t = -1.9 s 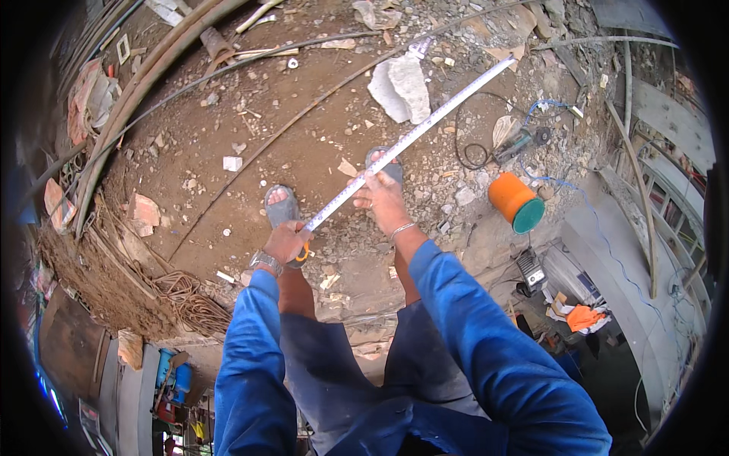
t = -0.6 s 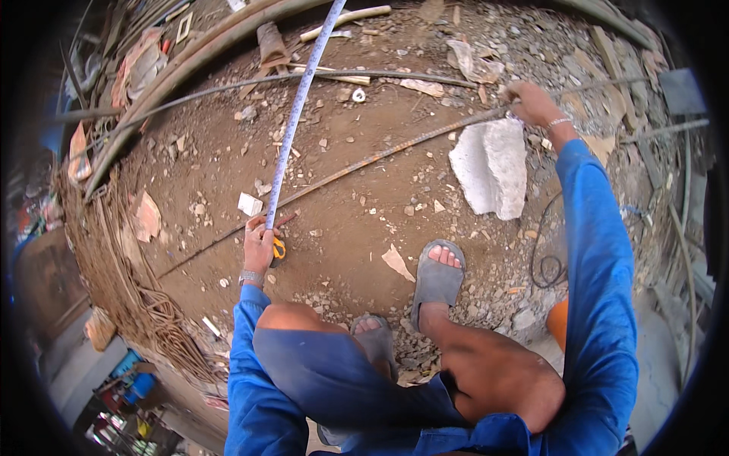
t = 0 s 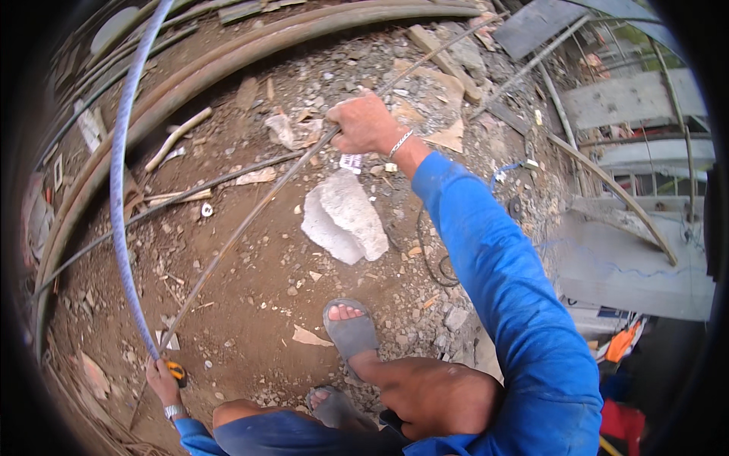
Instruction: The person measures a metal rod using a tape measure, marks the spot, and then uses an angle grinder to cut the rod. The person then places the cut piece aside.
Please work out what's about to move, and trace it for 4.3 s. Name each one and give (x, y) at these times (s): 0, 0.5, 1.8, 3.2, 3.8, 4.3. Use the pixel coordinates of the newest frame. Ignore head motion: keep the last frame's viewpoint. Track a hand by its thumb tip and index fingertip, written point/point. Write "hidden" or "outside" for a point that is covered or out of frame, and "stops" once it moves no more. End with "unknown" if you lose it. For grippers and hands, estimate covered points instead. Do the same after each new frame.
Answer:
yellow and black tape measure: (175, 373) (203, 392) (184, 358) (273, 380) (306, 336) (289, 341)
rusty ribbed metal rod: (282, 180) (371, 239) (339, 228) (414, 213) (398, 214) (391, 217)
left hand: (158, 361)/(165, 364) (183, 376)/(184, 377) (171, 337)/(178, 341) (272, 346)/(274, 350) (315, 305)/(314, 317) (292, 310)/(293, 322)
right hand: (344, 138)/(346, 130) (422, 199)/(427, 192) (425, 177)/(420, 168) (486, 162)/(477, 158) (478, 154)/(471, 151) (469, 164)/(460, 161)

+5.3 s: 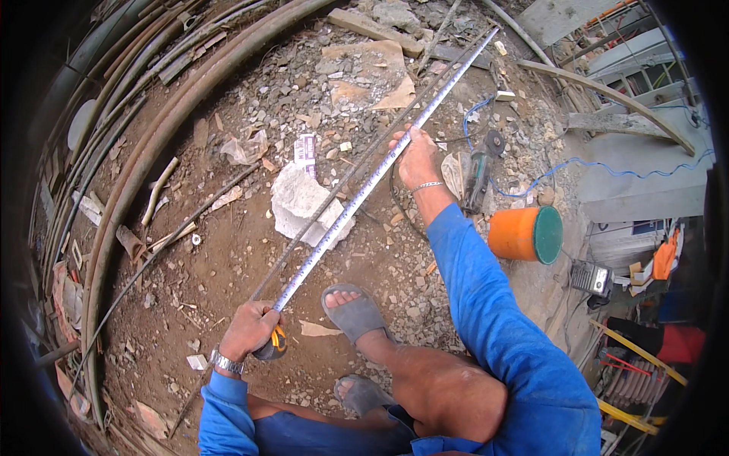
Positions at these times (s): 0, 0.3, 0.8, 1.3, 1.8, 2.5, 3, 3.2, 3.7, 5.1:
yellow and black tape measure: (272, 343) (276, 343) (272, 345) (273, 343) (264, 346) (262, 335) (255, 326) stops
rusty ribbed metal rod: (328, 199) (330, 198) (329, 199) (328, 200) (327, 202) (315, 222) (187, 405) hidden hidden (189, 407)
left hand: (275, 315)/(279, 323) (278, 315)/(282, 323) (274, 317)/(278, 326) (274, 315)/(278, 322) (266, 319)/(269, 325) (264, 311)/(267, 320) (259, 299)/(262, 312) stops
right hand: (415, 126)/(407, 126) (415, 123)/(406, 123) (411, 129)/(402, 129) (410, 124)/(401, 125) (403, 130)/(393, 131) (389, 143)/(387, 143) (353, 316)/(356, 320) (351, 313)/(355, 321) (352, 311)/(354, 319) (351, 307)/(354, 315)

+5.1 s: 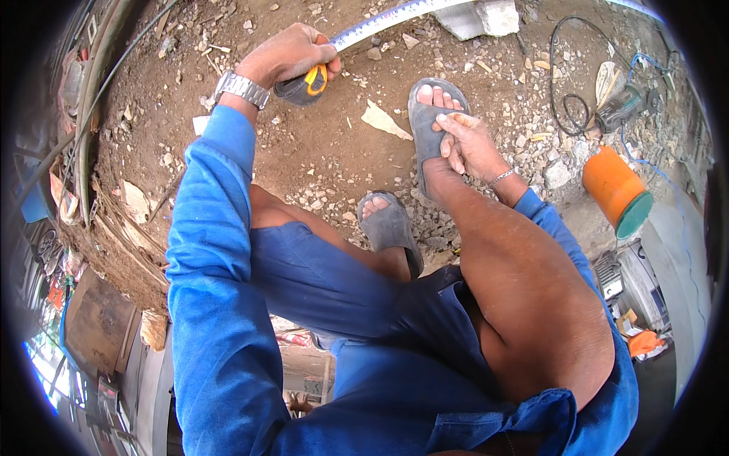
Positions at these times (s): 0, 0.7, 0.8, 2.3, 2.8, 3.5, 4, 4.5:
left hand: (333, 55)/(328, 68) (332, 54)/(328, 68) (332, 54)/(328, 68) (330, 50)/(323, 72) (325, 51)/(313, 67) (325, 56)/(316, 70) (326, 53)/(314, 63) (327, 51)/(314, 63)
right hand: (444, 117)/(439, 129) (443, 118)/(437, 129) (443, 118)/(437, 129) outside outside outside outside outside

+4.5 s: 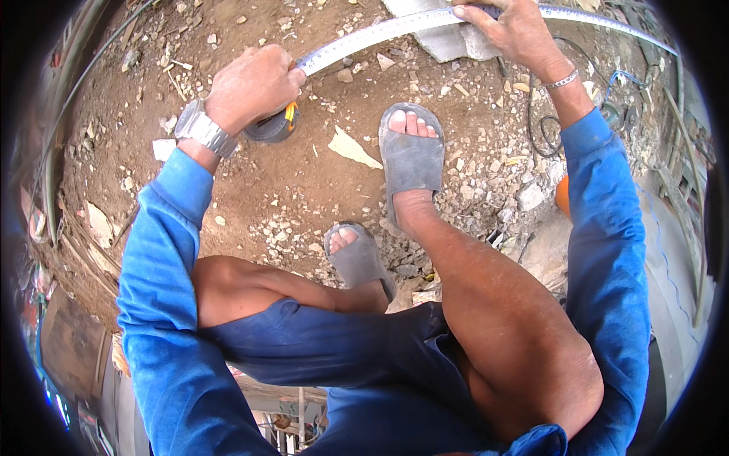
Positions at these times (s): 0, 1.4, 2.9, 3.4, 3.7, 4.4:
yellow and black tape measure: (273, 123) (272, 120) (304, 165) (356, 170) (372, 172) (458, 163)
rusty ribbed metal rod: (128, 223) hidden (392, 31) (392, 31) (392, 31) (405, 30)
left hand: (293, 72)/(279, 85) (296, 74)/(278, 78) (329, 120)/(320, 124) (398, 131)/(391, 138) (414, 140)/(404, 110) (364, 45)/(367, 29)
right hand: (464, 11)/(464, 4) (451, 15)/(462, 5) (509, 76)/(503, 80) (609, 51)/(591, 48) (557, 63)/(553, 67) (441, 176)/(446, 156)

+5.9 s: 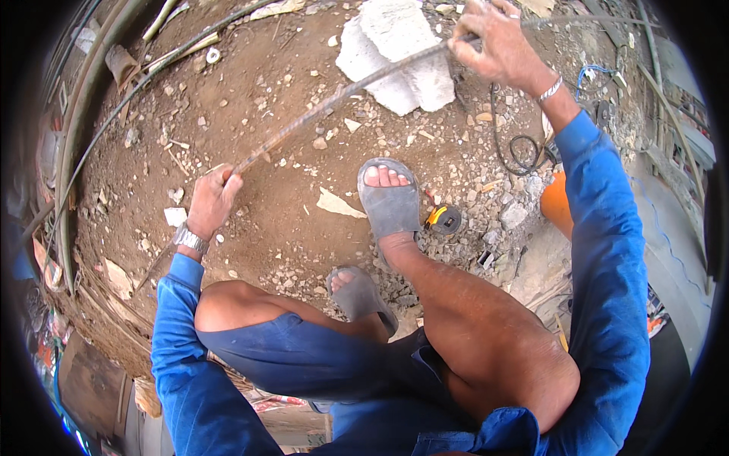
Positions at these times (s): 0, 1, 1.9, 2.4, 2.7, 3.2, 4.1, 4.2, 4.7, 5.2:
rusty ribbed metal rod: (376, 76) (391, 70) (382, 76) (376, 84) (358, 79) (373, 66) (398, 69) stops
teal angle grinder: (601, 117) (601, 117) (601, 117) (601, 117) (601, 117) (601, 117) (580, 134) (579, 141) (547, 95) (540, 131)
left hand: (237, 177)/(228, 183) (260, 158)/(246, 169) (255, 172)/(247, 174) (250, 177)/(238, 173) (242, 177)/(234, 172) (238, 176)/(230, 174) (458, 158)/(472, 152) (506, 143)/(518, 132) (551, 92)/(539, 105) (525, 118)/(525, 156)
right hand: (459, 47)/(462, 36) (470, 39)/(478, 33) (455, 45)/(462, 39) (451, 50)/(457, 42) (443, 49)/(450, 43) (461, 34)/(465, 34) (574, 144)/(563, 138) (573, 158)/(560, 148) (521, 160)/(522, 144) (563, 114)/(531, 94)

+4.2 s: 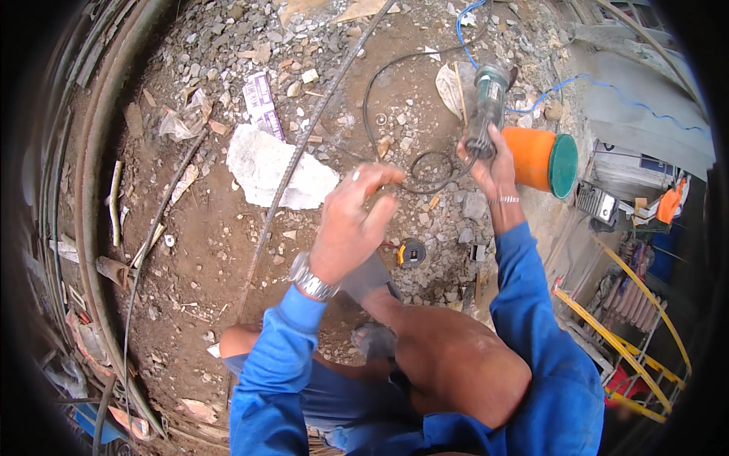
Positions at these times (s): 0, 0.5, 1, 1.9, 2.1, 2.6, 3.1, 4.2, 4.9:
rusty ribbed metal rod: (300, 148) (300, 148) (300, 148) (300, 148) (300, 148) (300, 148) (300, 148) (294, 176) (294, 174)
teal angle grinder: (487, 105) (397, 126) (417, 157) (420, 162) (416, 162) (425, 166) (416, 169) (375, 133) (369, 137)
left hand: (387, 198)/(395, 177) (401, 117)/(410, 125) (399, 154)/(429, 175) (425, 185)/(421, 189) (426, 190)/(408, 184) (434, 204)/(405, 181) (387, 243)/(370, 232) (265, 253)/(260, 256) (267, 252)/(260, 255)
right hand: (491, 126)/(476, 122) (411, 200)/(416, 171) (430, 124)/(397, 120) (420, 155)/(405, 150) (414, 175)/(400, 165) (419, 190)/(408, 167) (410, 195)/(411, 159) (399, 174)/(383, 91) (397, 171)/(373, 94)

